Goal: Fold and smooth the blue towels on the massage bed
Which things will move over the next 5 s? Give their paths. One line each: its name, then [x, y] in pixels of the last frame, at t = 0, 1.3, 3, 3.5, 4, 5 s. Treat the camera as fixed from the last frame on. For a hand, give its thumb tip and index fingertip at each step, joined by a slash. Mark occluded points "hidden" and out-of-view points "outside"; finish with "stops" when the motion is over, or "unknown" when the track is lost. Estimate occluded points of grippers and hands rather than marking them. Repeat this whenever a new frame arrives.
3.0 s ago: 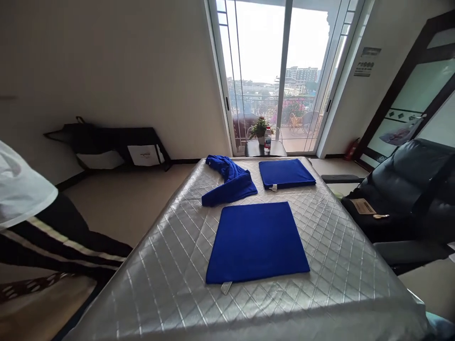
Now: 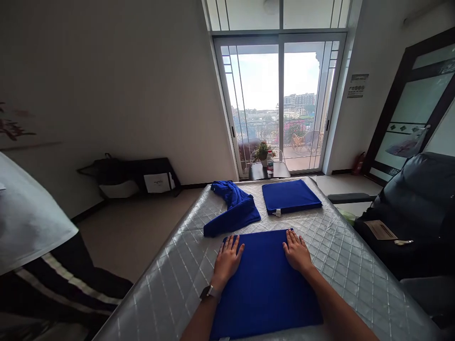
left hand: [244, 246]/[239, 236] [240, 247]/[235, 236] [278, 246]/[273, 235] [239, 246]/[233, 236] unknown

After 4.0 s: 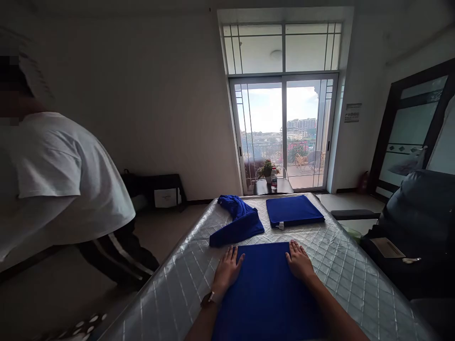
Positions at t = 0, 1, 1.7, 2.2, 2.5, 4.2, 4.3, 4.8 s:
folded blue towel: [266, 288] [266, 288] [266, 288] [266, 288] [266, 288] hidden [297, 264] [288, 177]
right hand: [287, 254]/[290, 243] [289, 272]/[294, 257] [294, 308]/[297, 285] [294, 312]/[298, 288] [303, 323]/[296, 303] unknown

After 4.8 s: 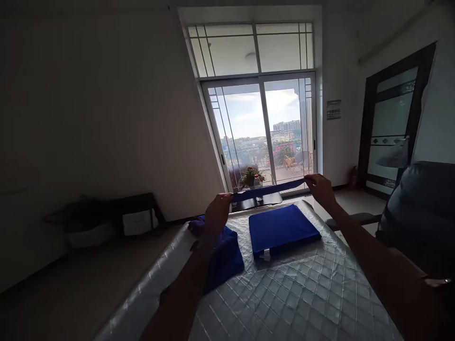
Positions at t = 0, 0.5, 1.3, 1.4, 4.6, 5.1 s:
folded blue towel: [269, 189] [281, 225] stops
left hand: [232, 200]/[234, 197] [257, 249]/[259, 250] [273, 262]/[272, 245] [255, 259]/[254, 252] outside unknown
right hand: [306, 181]/[303, 179] [315, 230]/[312, 227] [298, 240]/[294, 231] [298, 241]/[295, 232] unknown

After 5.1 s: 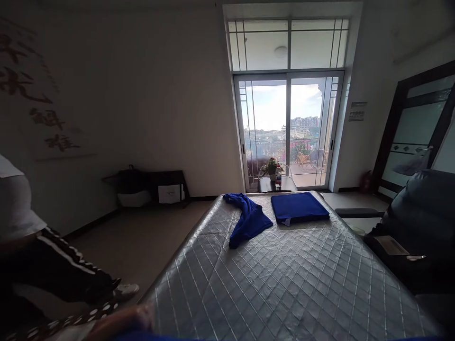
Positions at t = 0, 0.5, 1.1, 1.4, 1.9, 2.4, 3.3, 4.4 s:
long blue towel: [281, 308] [279, 307] [273, 279] [275, 281] [282, 283] [276, 282] stops

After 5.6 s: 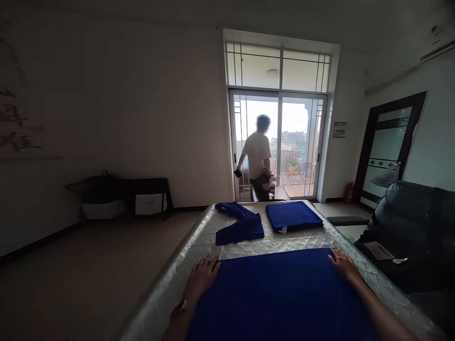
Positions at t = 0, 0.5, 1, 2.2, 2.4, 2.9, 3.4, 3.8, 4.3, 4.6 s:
left hand: [218, 266]/[218, 255] [217, 267]/[219, 256] [215, 269]/[219, 258] [273, 274]/[279, 263] [272, 274]/[279, 264] [274, 266]/[276, 256] [223, 270]/[225, 260] [208, 273]/[209, 262] [278, 284]/[278, 269] [264, 301]/[261, 280]
right hand: [331, 257]/[330, 248] [330, 257]/[329, 249] [330, 257]/[329, 249] [279, 269]/[275, 258] [278, 271]/[275, 257] [277, 264]/[275, 253] [327, 261]/[324, 250] [339, 260]/[338, 251] [278, 288]/[277, 269] [293, 290]/[293, 273]

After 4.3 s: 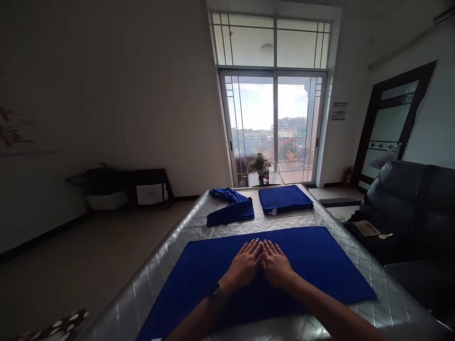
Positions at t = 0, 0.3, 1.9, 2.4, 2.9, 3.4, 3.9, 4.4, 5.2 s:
left hand: [260, 258]/[262, 245] [247, 272]/[246, 255] unknown
right hand: [260, 261]/[261, 245] [275, 263]/[278, 249] [346, 285]/[339, 268] [297, 267]/[296, 253] [263, 259]/[266, 246] [327, 253]/[326, 241] [326, 251]/[325, 241] [262, 245]/[261, 235] [317, 237]/[318, 228]

